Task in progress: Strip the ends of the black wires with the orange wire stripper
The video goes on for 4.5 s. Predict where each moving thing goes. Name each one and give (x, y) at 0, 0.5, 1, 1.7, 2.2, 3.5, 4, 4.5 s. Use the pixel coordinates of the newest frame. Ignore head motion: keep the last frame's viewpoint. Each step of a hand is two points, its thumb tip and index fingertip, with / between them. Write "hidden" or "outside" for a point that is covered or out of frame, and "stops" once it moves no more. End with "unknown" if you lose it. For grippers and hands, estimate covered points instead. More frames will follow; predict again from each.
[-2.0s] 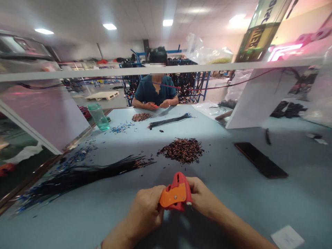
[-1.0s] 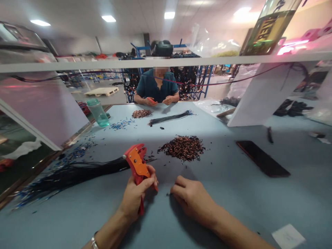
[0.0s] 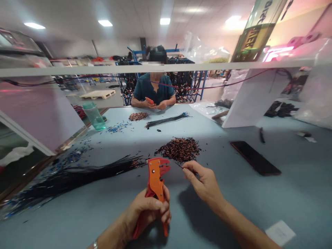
orange and red wire stripper: (156, 188) (161, 193) (161, 194) (161, 195) (161, 196) (160, 195) (160, 192) (152, 182)
short black wire piece: (180, 166) (177, 172) (176, 174) (177, 176) (177, 176) (179, 176) (177, 174) (180, 168)
left hand: (162, 205)/(169, 198) (166, 218)/(173, 210) (167, 219)/(174, 212) (168, 220)/(173, 215) (167, 221)/(170, 218) (171, 211)/(165, 218) (169, 204)/(162, 212) (161, 192)/(164, 192)
right hand: (185, 169)/(182, 171) (184, 174)/(179, 177) (185, 174)/(180, 179) (185, 174)/(180, 179) (184, 175)/(180, 179) (185, 174)/(180, 182) (183, 172)/(180, 179) (184, 169)/(181, 174)

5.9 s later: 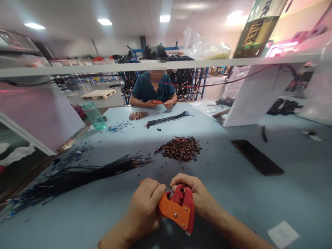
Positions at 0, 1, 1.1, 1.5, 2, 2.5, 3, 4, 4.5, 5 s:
orange and red wire stripper: (168, 206) (166, 203) (166, 204) (166, 202) (151, 183) (147, 182) (142, 175) (138, 171) (135, 173) (148, 181)
short black wire piece: (170, 187) hidden hidden hidden (175, 180) (175, 176) (181, 175) (166, 189) (168, 176) (169, 162)
left hand: (165, 200)/(169, 193) (161, 198)/(165, 195) (161, 197)/(164, 196) (162, 200)/(165, 200) (158, 189)/(155, 190) (144, 189)/(160, 187) (143, 181)/(152, 178) (142, 177)/(149, 174) (141, 178)/(147, 175) (148, 196)/(159, 190)
right hand: (175, 192)/(174, 192) (173, 194)/(175, 200) (174, 195)/(175, 200) (173, 198)/(179, 201) (176, 180)/(176, 185) (179, 176)/(174, 180) (185, 176)/(183, 179) (174, 185)/(170, 190) (171, 171)/(167, 174) (174, 166)/(171, 168)

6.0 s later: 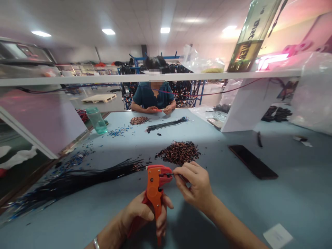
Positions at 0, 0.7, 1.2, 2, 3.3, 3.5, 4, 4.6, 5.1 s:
orange and red wire stripper: (154, 194) (154, 195) (154, 196) (155, 196) (159, 197) (158, 195) (166, 195) (162, 188) (162, 189)
short black wire piece: (171, 173) (171, 176) (171, 176) (172, 176) (175, 171) (180, 164) (171, 177) (179, 166) (177, 168)
left hand: (154, 218)/(171, 206) (157, 214)/(171, 209) (160, 215)/(159, 218) (165, 212)/(160, 218) (165, 222)/(171, 217) (162, 217)/(170, 212) (162, 210)/(177, 202) (167, 213)/(173, 193) (169, 216)/(173, 197)
right hand: (178, 173)/(174, 177) (177, 176)/(173, 181) (179, 177)/(175, 183) (177, 175)/(175, 182) (179, 171)/(175, 177) (182, 164)/(180, 168) (173, 177)/(174, 181) (184, 165)/(182, 169) (183, 167)/(180, 172)

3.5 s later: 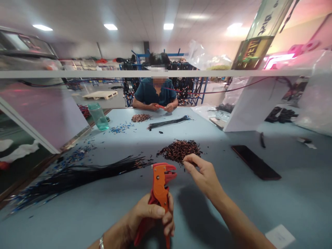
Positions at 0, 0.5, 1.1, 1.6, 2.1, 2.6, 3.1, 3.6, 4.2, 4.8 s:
orange and red wire stripper: (160, 192) (168, 192) (164, 186) (164, 187) (164, 189) (163, 189) (163, 190) (163, 191) (162, 191) (159, 187)
short black wire piece: (182, 162) (174, 175) (182, 164) (179, 166) (180, 169) stops
left hand: (164, 214)/(172, 209) (164, 208)/(179, 200) (169, 210)/(175, 191) (172, 214)/(175, 194) (172, 219)/(175, 197) (171, 219)/(175, 198) (175, 217)/(174, 205) (175, 218)/(171, 207) (175, 217)/(168, 208) (173, 210)/(164, 205)
right hand: (184, 163)/(183, 166) (175, 174)/(177, 179) (187, 163)/(184, 167) (185, 166)/(182, 170) (185, 168)/(182, 173) (186, 169)/(184, 174) (187, 169)/(185, 175) (188, 170)/(186, 177) (187, 170)/(184, 178) (185, 170)/(183, 178)

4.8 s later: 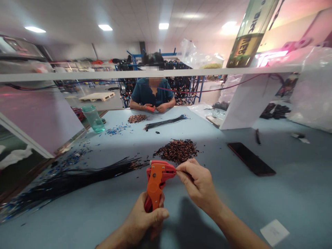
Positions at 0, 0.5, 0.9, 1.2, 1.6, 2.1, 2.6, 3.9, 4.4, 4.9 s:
orange and red wire stripper: (155, 189) (143, 176) (152, 180) (154, 181) (155, 184) (155, 184) (166, 195) (165, 194) (165, 193) (156, 183)
short black wire piece: (174, 171) (180, 164) (175, 165) (171, 171) (167, 175) (167, 176) hidden hidden hidden (166, 181)
left hand: (168, 211)/(159, 207) (156, 190)/(153, 190) (162, 197)/(164, 186) (164, 201)/(166, 188) (166, 203)/(166, 189) (158, 194)/(160, 184) (160, 197)/(162, 182) (157, 193)/(160, 184) (158, 192)/(159, 192) (156, 189)/(157, 190)
right hand: (179, 170)/(177, 179) (185, 164)/(182, 168) (182, 166)/(177, 168) (178, 171)/(173, 175) (172, 176)/(169, 181) (167, 177)/(168, 181) (169, 189)/(173, 189) (168, 193)/(171, 198) (167, 195)/(168, 201) (165, 183)/(169, 190)

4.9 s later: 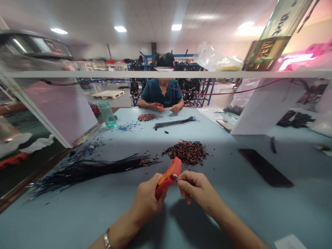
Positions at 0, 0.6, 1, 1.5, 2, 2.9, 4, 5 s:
orange and red wire stripper: (166, 180) (164, 175) (166, 178) (163, 174) (161, 172) (160, 172) (166, 180) (166, 179)
short black wire piece: (176, 179) (181, 169) (180, 171) (174, 174) (175, 173) (175, 173) (179, 167) (183, 167)
left hand: (166, 186)/(166, 187) (167, 193)/(173, 184) (168, 199)/(176, 190) (166, 191)/(173, 183) (164, 185)/(170, 180) (163, 183)/(169, 179) (168, 199)/(176, 189) (169, 202)/(177, 190)
right hand: (175, 181)/(179, 188) (183, 171)/(181, 173) (182, 173)/(180, 176) (179, 178)/(174, 177) (178, 175)/(176, 178) (178, 176)/(174, 179) (185, 171)/(179, 171) (187, 168)/(182, 170)

